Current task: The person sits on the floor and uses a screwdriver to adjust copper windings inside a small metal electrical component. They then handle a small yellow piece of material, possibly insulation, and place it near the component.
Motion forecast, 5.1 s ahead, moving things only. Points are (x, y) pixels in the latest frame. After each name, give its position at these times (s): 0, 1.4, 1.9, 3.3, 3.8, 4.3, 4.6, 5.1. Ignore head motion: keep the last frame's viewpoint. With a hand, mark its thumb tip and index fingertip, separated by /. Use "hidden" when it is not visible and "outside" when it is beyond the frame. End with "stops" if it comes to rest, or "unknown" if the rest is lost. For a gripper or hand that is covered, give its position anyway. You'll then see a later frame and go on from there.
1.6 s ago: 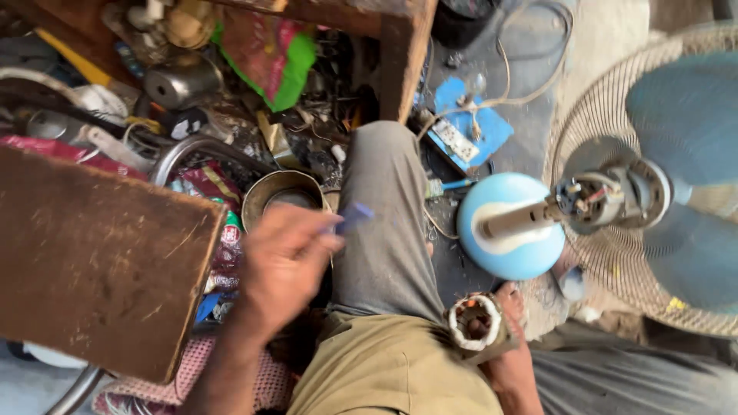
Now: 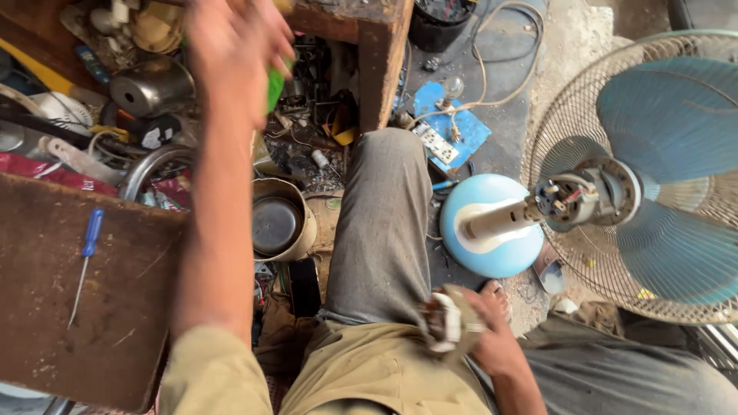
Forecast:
square metal motor stator with white-wrapped windings: (450, 323) (387, 331) (387, 331) (375, 320) (373, 317) (443, 315) (429, 322) (440, 333)
small yellow insulation sleeve: hidden hidden (440, 276) hidden hidden hidden (436, 284) (426, 315)
right hand: (448, 319)/(443, 290) (439, 278)/(441, 258) (439, 290)/(442, 267) (381, 323)/(377, 292) (385, 311)/(375, 290) (439, 310)/(438, 288) (426, 318)/(428, 296) (439, 327)/(439, 310)

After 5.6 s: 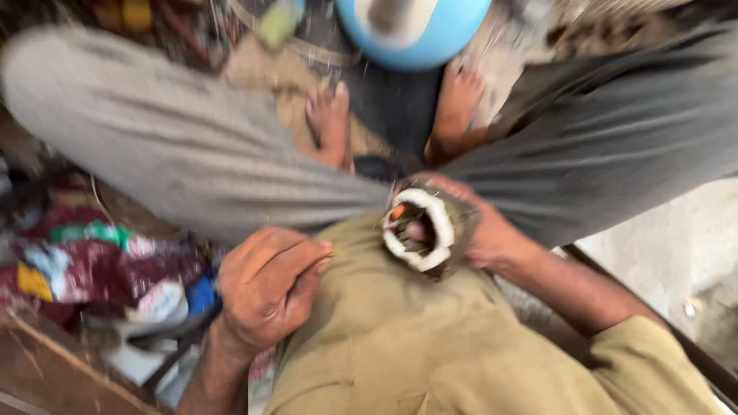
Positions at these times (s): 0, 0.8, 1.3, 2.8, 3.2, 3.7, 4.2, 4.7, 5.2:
square metal motor stator with white-wrapped windings: (427, 228) (422, 251) (411, 239) (407, 239) (401, 242) (406, 238) (401, 234) (376, 182) (336, 205)
small yellow insulation sleeve: (330, 250) (339, 255) (345, 258) hidden hidden hidden hidden hidden (238, 153)
left hand: (324, 260)/(318, 250) (363, 303)/(373, 282) (332, 271)/(347, 244) (370, 265)/(375, 246) (367, 263)/(366, 254) (373, 254)/(371, 244) (368, 250)/(370, 239) (320, 191)/(321, 178) (230, 157)/(225, 151)
right hand: (408, 231)/(397, 198) (416, 248)/(381, 222) (402, 234)/(372, 211) (399, 241)/(374, 204) (398, 240)/(374, 206) (400, 238)/(375, 203) (399, 227)/(378, 198) (367, 176)/(354, 149) (264, 207)/(262, 197)

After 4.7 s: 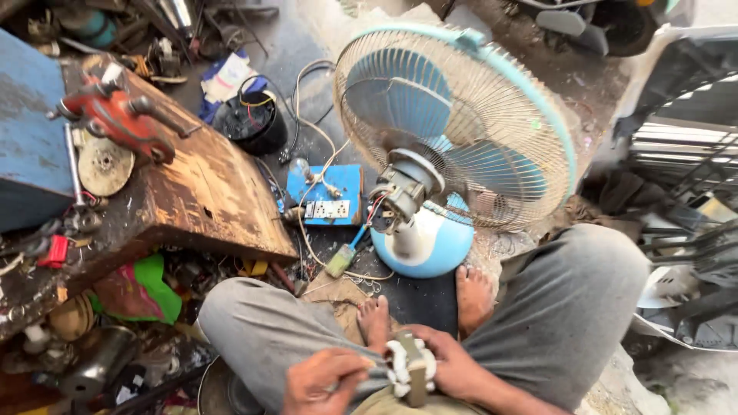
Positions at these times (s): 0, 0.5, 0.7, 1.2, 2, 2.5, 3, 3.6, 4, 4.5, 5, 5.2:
square metal motor stator with white-wrapped windings: (409, 368) (378, 392) (365, 402) outside (346, 402) stops
small yellow insulation sleeve: hidden (307, 348) (297, 355) (271, 374) (319, 352) (346, 341) (355, 336) (352, 337) (349, 337) (329, 333) (309, 329) (307, 329)
left hand: (361, 372)/(360, 358) (301, 352)/(298, 347) (295, 355)/(291, 352) (267, 380)/(262, 364) (346, 349)/(341, 336) (344, 348)/(343, 340) (345, 344)/(341, 332) (345, 348)/(342, 341) (354, 349)/(348, 341) (330, 338)/(327, 330) (313, 337)/(309, 324) (310, 336)/(308, 324)
right hand: (400, 361)/(389, 341) (321, 400)/(321, 392) (306, 408)/(324, 395) outside/(315, 410) (353, 347)/(349, 340) (365, 339)/(362, 327) (366, 333)/(363, 325) (362, 337)/(356, 326) (360, 347)/(356, 336) (362, 341)/(359, 331) (367, 323)/(362, 317) (369, 322)/(364, 317)

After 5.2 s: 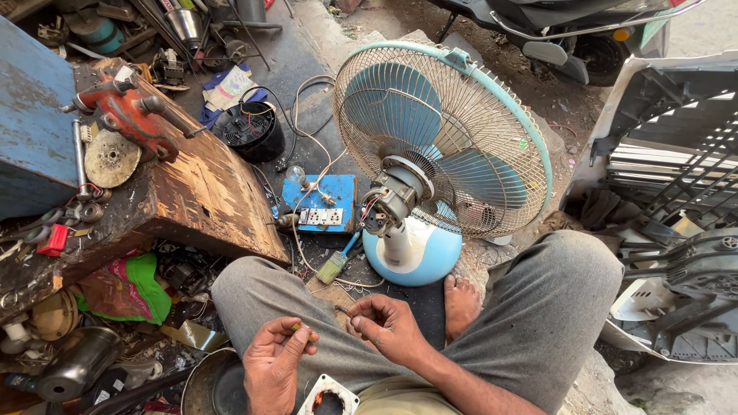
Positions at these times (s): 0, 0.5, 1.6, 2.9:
small yellow insulation sleeve: (297, 326) (299, 328) (299, 329) (206, 374)
left hand: (300, 333)/(298, 321) (303, 335)/(301, 323) (301, 337)/(299, 326) (215, 380)/(198, 369)
right hand: (357, 321)/(353, 316) (357, 321)/(352, 316) (357, 322)/(353, 317) (382, 302)/(378, 295)

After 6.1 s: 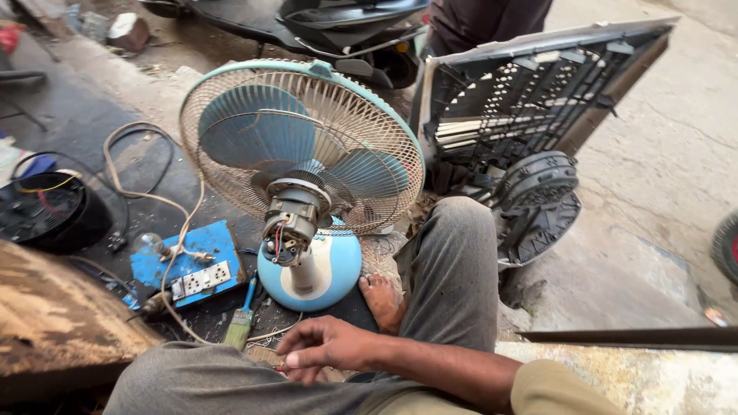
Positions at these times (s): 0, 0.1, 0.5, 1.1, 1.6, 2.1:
orange-handled scissors: hidden hidden (313, 304) (302, 330) (310, 345) (308, 344)
right hand: (290, 357)/(279, 352) (288, 350)/(261, 354) (306, 329)/(291, 314) (319, 347)/(281, 302) (323, 371)/(291, 330) (315, 367)/(287, 330)

